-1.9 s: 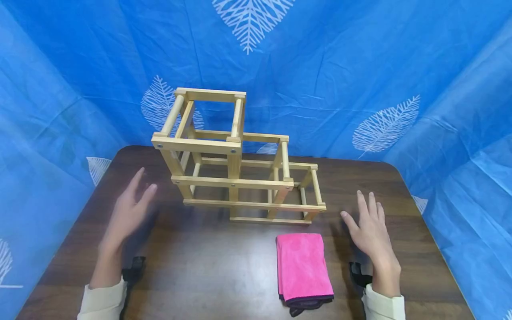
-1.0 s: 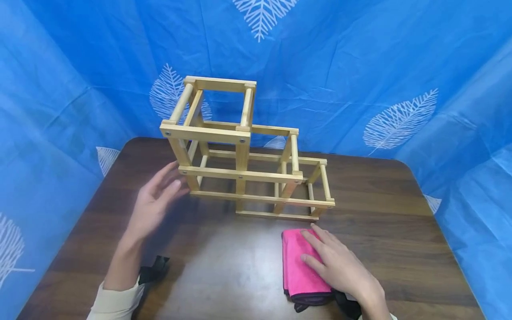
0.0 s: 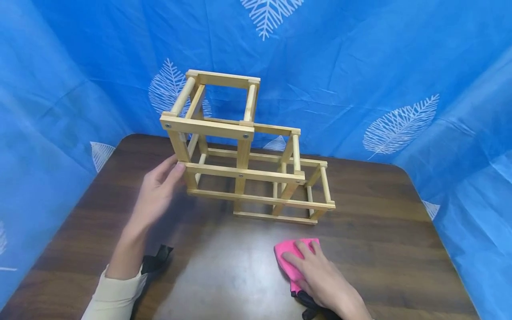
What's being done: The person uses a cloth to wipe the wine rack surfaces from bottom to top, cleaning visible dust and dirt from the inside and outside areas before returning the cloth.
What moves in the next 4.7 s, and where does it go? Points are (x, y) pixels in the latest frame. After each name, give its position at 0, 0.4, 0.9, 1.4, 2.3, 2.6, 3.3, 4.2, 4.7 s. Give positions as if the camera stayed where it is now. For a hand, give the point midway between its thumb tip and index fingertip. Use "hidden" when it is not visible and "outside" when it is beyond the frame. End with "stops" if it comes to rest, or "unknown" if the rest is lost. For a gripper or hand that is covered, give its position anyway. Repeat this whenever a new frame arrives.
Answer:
pink cloth with black edging: (298, 264) (296, 259) (293, 243) (326, 214) (293, 193) (291, 195) (262, 195) (213, 197) (219, 196)
left hand: (184, 157) (184, 157) (186, 158) (185, 157) (187, 156) (188, 157) (193, 159) stops
right hand: (293, 271) (293, 265) (293, 246) (326, 207) (285, 200) (282, 203) (257, 203) (207, 205) (212, 202)

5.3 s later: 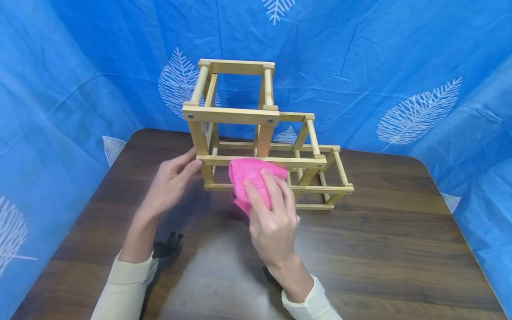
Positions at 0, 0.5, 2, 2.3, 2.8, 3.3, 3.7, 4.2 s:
pink cloth with black edging: (255, 184) (288, 182) (305, 175) (305, 175) (313, 179) (276, 178) (251, 179) (221, 184)
right hand: (253, 190) (288, 188) (297, 177) (299, 178) (307, 181) (269, 185) (242, 187) (213, 194)

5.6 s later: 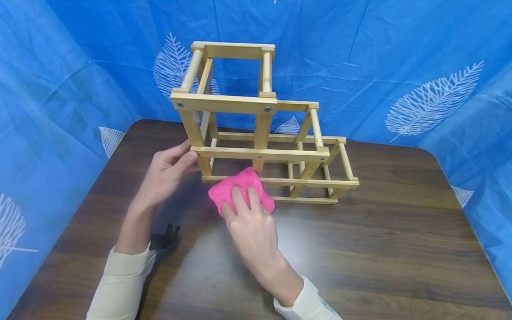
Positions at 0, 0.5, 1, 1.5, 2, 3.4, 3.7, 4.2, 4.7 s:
pink cloth with black edging: (241, 192) (252, 195) (269, 195) (297, 196) (314, 197) (344, 192) (331, 197) (315, 198) (311, 202)
right hand: (234, 205) (247, 209) (266, 210) (292, 212) (309, 207) (353, 186) (337, 191) (318, 197) (315, 200)

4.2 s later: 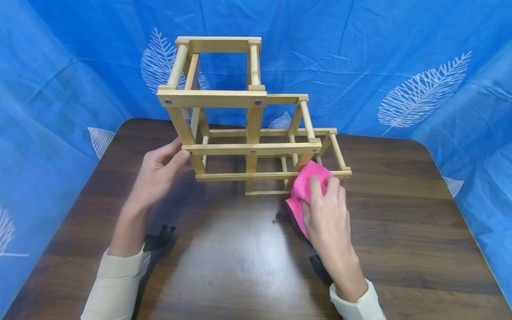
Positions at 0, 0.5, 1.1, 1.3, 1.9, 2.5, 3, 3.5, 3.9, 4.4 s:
pink cloth with black edging: (308, 193) (304, 197) (276, 196) (267, 196) (262, 202) (260, 200) (271, 204) (293, 205) (312, 207) (324, 207)
right hand: (311, 192) (308, 195) (276, 196) (267, 198) (262, 205) (255, 211) (271, 215) (291, 210) (314, 205) (331, 202)

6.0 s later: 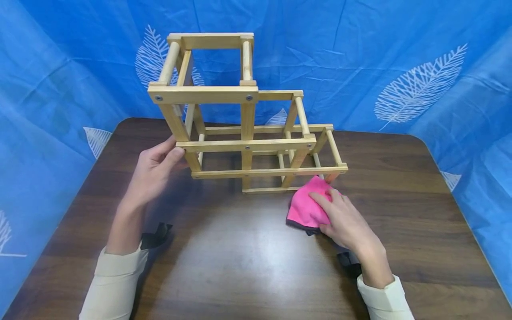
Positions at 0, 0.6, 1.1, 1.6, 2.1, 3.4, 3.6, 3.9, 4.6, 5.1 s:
pink cloth with black edging: (310, 205) (331, 197) (364, 176) (333, 170) (321, 172) (275, 184) (260, 186) (247, 190) (219, 195) (232, 191)
right hand: (318, 212) (350, 196) (384, 179) (349, 174) (334, 180) (282, 198) (269, 200) (255, 204) (226, 208) (238, 202)

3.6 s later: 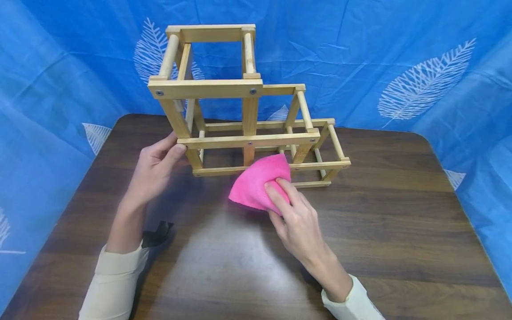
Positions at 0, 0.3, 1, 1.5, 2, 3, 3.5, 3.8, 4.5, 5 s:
pink cloth with black edging: (261, 184) (247, 188) (219, 193) (233, 189) (257, 190) (293, 188) (316, 185) (330, 185) (358, 180) (378, 162)
left hand: (188, 135) (187, 135) (188, 136) (188, 135) (187, 135) (188, 135) (188, 135) (188, 136) (185, 132) (197, 147)
right hand: (270, 198) (256, 202) (227, 206) (238, 200) (265, 201) (301, 197) (326, 195) (338, 193) (369, 186) (393, 170)

